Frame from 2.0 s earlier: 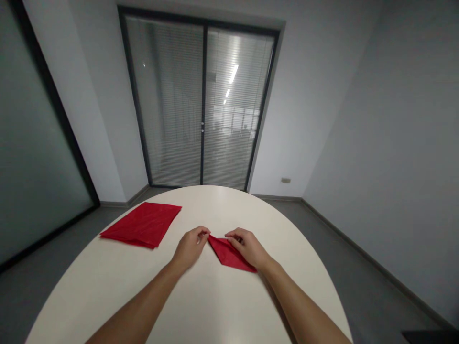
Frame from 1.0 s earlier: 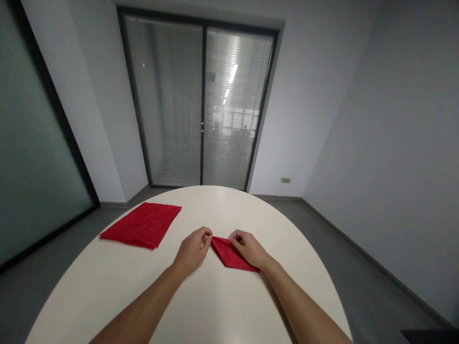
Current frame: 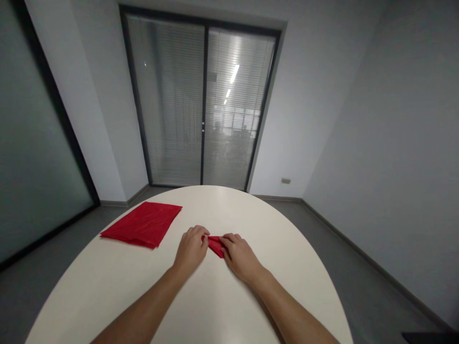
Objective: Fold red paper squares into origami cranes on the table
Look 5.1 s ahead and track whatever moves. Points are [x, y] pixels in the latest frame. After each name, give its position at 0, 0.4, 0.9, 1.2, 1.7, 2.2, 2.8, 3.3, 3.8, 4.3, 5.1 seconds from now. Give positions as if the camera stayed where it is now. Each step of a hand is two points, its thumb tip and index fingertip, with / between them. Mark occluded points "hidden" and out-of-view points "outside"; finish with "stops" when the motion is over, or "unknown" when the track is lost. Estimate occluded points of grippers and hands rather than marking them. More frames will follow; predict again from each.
partly folded red origami paper: [222, 247] [222, 244] [224, 243] [225, 243] [228, 242] [230, 243] [232, 242] [232, 242] [231, 242] [225, 242] [222, 240]
left hand: [204, 237]/[209, 237] [208, 250]/[214, 239] [203, 241]/[207, 234] [201, 237]/[204, 237] [203, 241]/[210, 242] [203, 237]/[204, 239] [201, 234]/[202, 237] [204, 235]/[209, 235] [207, 244]/[214, 235] [215, 252]/[216, 237] [215, 255]/[216, 237]
right hand: [224, 249]/[217, 240] [216, 255]/[218, 238] [219, 254]/[221, 236] [220, 254]/[218, 238] [218, 259]/[215, 239] [212, 264]/[211, 240] [214, 266]/[210, 241] [213, 270]/[208, 240] [217, 267]/[214, 238] [221, 257]/[224, 236] [222, 254]/[225, 234]

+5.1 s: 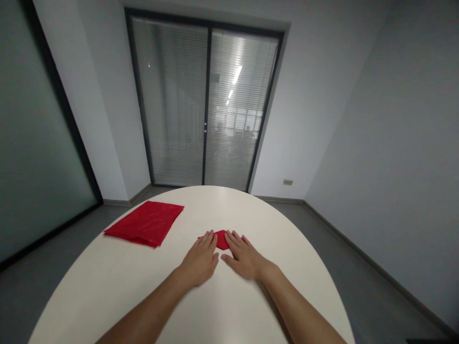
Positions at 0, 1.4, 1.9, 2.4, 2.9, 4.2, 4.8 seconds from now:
left hand: [216, 254]/[217, 237] [214, 252]/[221, 240] [216, 250]/[221, 245] [212, 243]/[214, 247] [211, 244]/[212, 247] [216, 249]/[227, 243] [217, 246]/[219, 239]
right hand: [223, 254]/[226, 234] [227, 253]/[228, 230] [229, 249]/[226, 232] [232, 240]/[231, 246] [233, 238]/[233, 242] [227, 252]/[221, 242] [230, 253]/[219, 248]

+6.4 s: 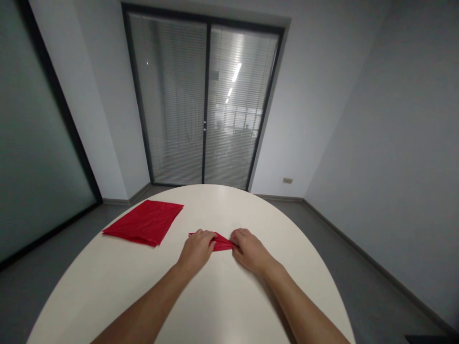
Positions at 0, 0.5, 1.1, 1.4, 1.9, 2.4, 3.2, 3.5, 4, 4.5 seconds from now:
left hand: [212, 241]/[217, 239] [213, 246]/[219, 242] [212, 249]/[217, 229] [216, 251]/[219, 236] [211, 246]/[216, 236] [210, 245]/[218, 236] [211, 240]/[216, 243] [218, 254]/[223, 242] [220, 249]/[225, 243] [215, 245]/[221, 244]
right hand: [236, 248]/[229, 242] [216, 260]/[222, 238] [222, 256]/[224, 237] [224, 255]/[224, 237] [232, 244]/[227, 244] [232, 239]/[229, 242] [230, 243]/[225, 243] [234, 241]/[228, 241] [225, 253]/[219, 245] [229, 244]/[224, 244]

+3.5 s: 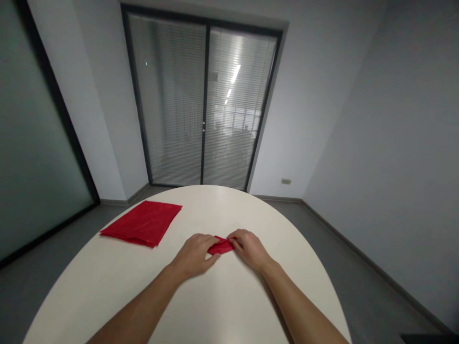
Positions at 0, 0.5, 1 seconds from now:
left hand: [217, 253]/[222, 242] [219, 248]/[224, 242] [214, 245]/[219, 243]
right hand: [233, 240]/[227, 241] [224, 252]/[218, 245] [228, 243]/[222, 244]

